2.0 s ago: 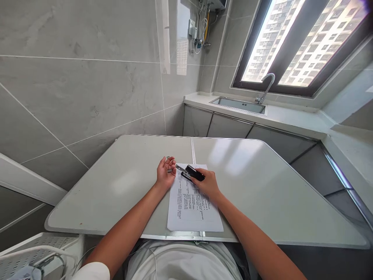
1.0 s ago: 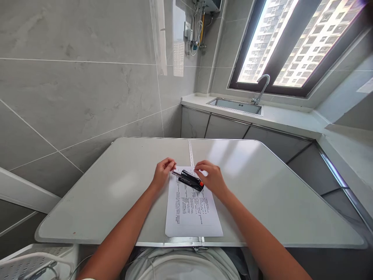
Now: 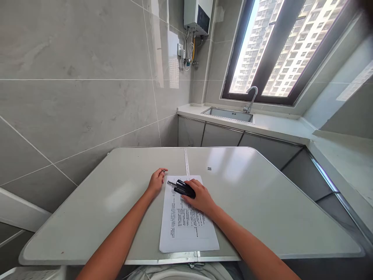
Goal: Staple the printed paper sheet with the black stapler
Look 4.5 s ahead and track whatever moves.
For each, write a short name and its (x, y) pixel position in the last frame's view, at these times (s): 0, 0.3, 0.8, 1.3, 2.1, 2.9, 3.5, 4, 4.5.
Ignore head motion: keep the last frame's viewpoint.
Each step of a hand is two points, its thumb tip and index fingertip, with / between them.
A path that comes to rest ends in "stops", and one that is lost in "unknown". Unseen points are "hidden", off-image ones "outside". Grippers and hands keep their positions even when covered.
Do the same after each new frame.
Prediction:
black stapler: (185, 189) (187, 186) (189, 184) (191, 183) (190, 186) (208, 179) (212, 186) (216, 193) (215, 199)
left hand: (164, 172)/(167, 171) (167, 170)/(169, 168) (175, 179)/(178, 181) (176, 180)/(180, 178) (182, 185)/(179, 183) (189, 190)/(193, 181) (185, 187)/(191, 180) (195, 198)/(199, 197) (194, 199)/(203, 195)
right hand: (185, 194)/(183, 184) (188, 188)/(186, 180) (189, 185)/(187, 179) (191, 182)/(188, 178) (189, 186)/(186, 182) (209, 179)/(207, 174) (211, 186)/(207, 182) (217, 194)/(211, 189) (217, 200)/(209, 195)

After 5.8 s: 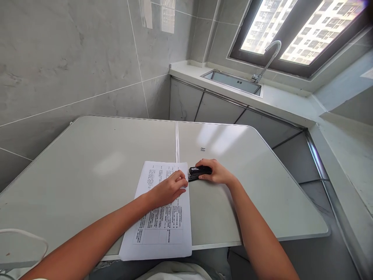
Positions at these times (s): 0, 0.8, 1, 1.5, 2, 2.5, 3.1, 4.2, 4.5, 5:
black stapler: (200, 172) (197, 166) (197, 165) (198, 166) (195, 165) (193, 164) (191, 165) (191, 165) (202, 156) (165, 181)
printed paper sheet: (160, 207) (163, 215) (167, 214) (169, 216) (173, 211) (175, 211) (176, 210) (176, 210) (176, 210) (173, 208)
left hand: (184, 188)/(187, 189) (180, 192)/(192, 185) (184, 192)/(194, 181) (182, 187)/(188, 174) (185, 193)/(190, 174) unknown
right hand: (199, 177)/(197, 170) (198, 169)/(194, 164) (197, 169)/(193, 163) (197, 169)/(193, 163) (195, 168)/(188, 159) (194, 166)/(187, 159) (192, 167)/(186, 160) (193, 167)/(185, 161) (207, 158)/(202, 149) (175, 183)/(167, 171)

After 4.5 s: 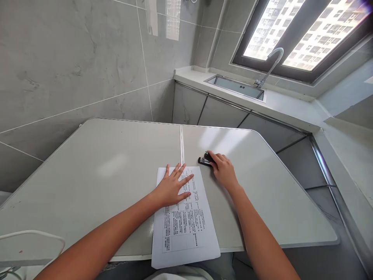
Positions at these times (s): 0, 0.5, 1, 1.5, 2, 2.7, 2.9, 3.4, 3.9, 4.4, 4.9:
black stapler: (207, 159) (174, 184) (201, 184) stops
printed paper sheet: (183, 212) (180, 210) (180, 210) (197, 199) (198, 201) (196, 205) (188, 206) (172, 200) (154, 196) (154, 205) (187, 202)
left hand: (191, 194)/(195, 176) (158, 157)/(164, 158) (159, 156)/(164, 158) (149, 154)/(155, 155) (180, 169)/(181, 160) (176, 176)/(176, 172) (168, 177)/(171, 169) (154, 175)/(159, 167) (138, 170)/(142, 166) (133, 156)/(132, 162) (151, 166)/(153, 168)
right hand: (212, 161)/(207, 152) (182, 186)/(173, 173) (214, 168)/(208, 161) (191, 165)/(195, 153) (195, 163)/(190, 155) (188, 165)/(182, 157) (181, 168)/(176, 159) (166, 160)/(159, 152) (146, 158)/(139, 149) (165, 183)/(151, 174) (187, 179)/(174, 176)

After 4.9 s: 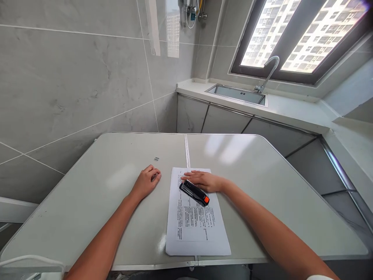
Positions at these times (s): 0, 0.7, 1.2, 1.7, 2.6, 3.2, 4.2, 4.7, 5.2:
black stapler: (195, 193) (195, 189) (191, 181) (192, 182) (191, 180) (189, 182) (192, 188) (186, 187) (181, 188)
left hand: (160, 174)/(161, 176) (181, 182)/(187, 180) (183, 189)/(183, 183) (183, 191)/(180, 184) (165, 166)/(178, 168) (173, 175)/(179, 172) (171, 171)/(171, 170) (174, 177)/(170, 172) (170, 175)/(169, 172)
right hand: (194, 186)/(182, 183) (199, 194)/(197, 188) (201, 182)/(199, 175) (206, 177)/(214, 185) (199, 183)/(193, 182) (199, 184)/(190, 185) (191, 192)/(192, 185) (189, 187)/(186, 188) (184, 180)/(181, 183)

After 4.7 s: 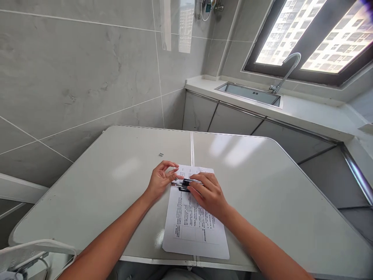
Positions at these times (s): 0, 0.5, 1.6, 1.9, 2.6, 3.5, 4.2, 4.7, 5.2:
black stapler: (189, 185) (183, 186) (183, 186) (196, 187) (201, 179) (197, 185) (206, 180) (199, 192) (217, 169)
small strip of staples: (161, 155) (161, 155) (165, 162) (166, 165) hidden hidden hidden hidden hidden
left hand: (177, 174)/(174, 168) (173, 172)/(173, 169) (160, 164)/(165, 165) (165, 163)/(169, 163) (174, 168)/(173, 162) (183, 186)/(184, 178) (182, 182)/(183, 181) (189, 192)/(186, 185) (187, 183)/(189, 171)
right hand: (192, 186)/(189, 186) (187, 178)/(184, 181) (212, 166)/(213, 171) (207, 180)/(205, 176) (200, 182)/(199, 173) (197, 188)/(194, 180) (204, 184)/(203, 174) (199, 195)/(196, 186) (215, 173)/(215, 164)

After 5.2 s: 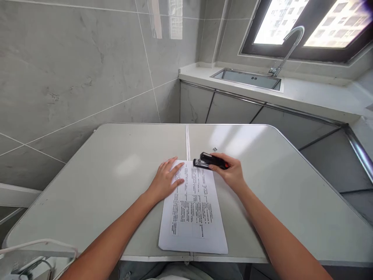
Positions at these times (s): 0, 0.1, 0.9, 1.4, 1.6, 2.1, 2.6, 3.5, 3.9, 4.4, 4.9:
black stapler: (211, 162) (223, 156) (219, 165) (211, 167) (212, 168) (205, 164) (202, 165) stops
printed paper sheet: (191, 204) (191, 203) (192, 217) (189, 219) (191, 218) (191, 213) stops
left hand: (182, 178)/(184, 166) (183, 182)/(186, 167) (181, 176)/(179, 170) (182, 177)/(191, 169) (185, 179)/(196, 176) (193, 185)/(201, 174) stops
right hand: (210, 166)/(210, 157) (220, 158)/(222, 150) (217, 167)/(215, 159) (209, 170)/(208, 162) (209, 171)/(207, 164) (206, 166)/(199, 160) (205, 166)/(197, 160) (204, 167)/(197, 162) (204, 167)/(197, 162) (204, 167)/(197, 162) (205, 168)/(192, 162)

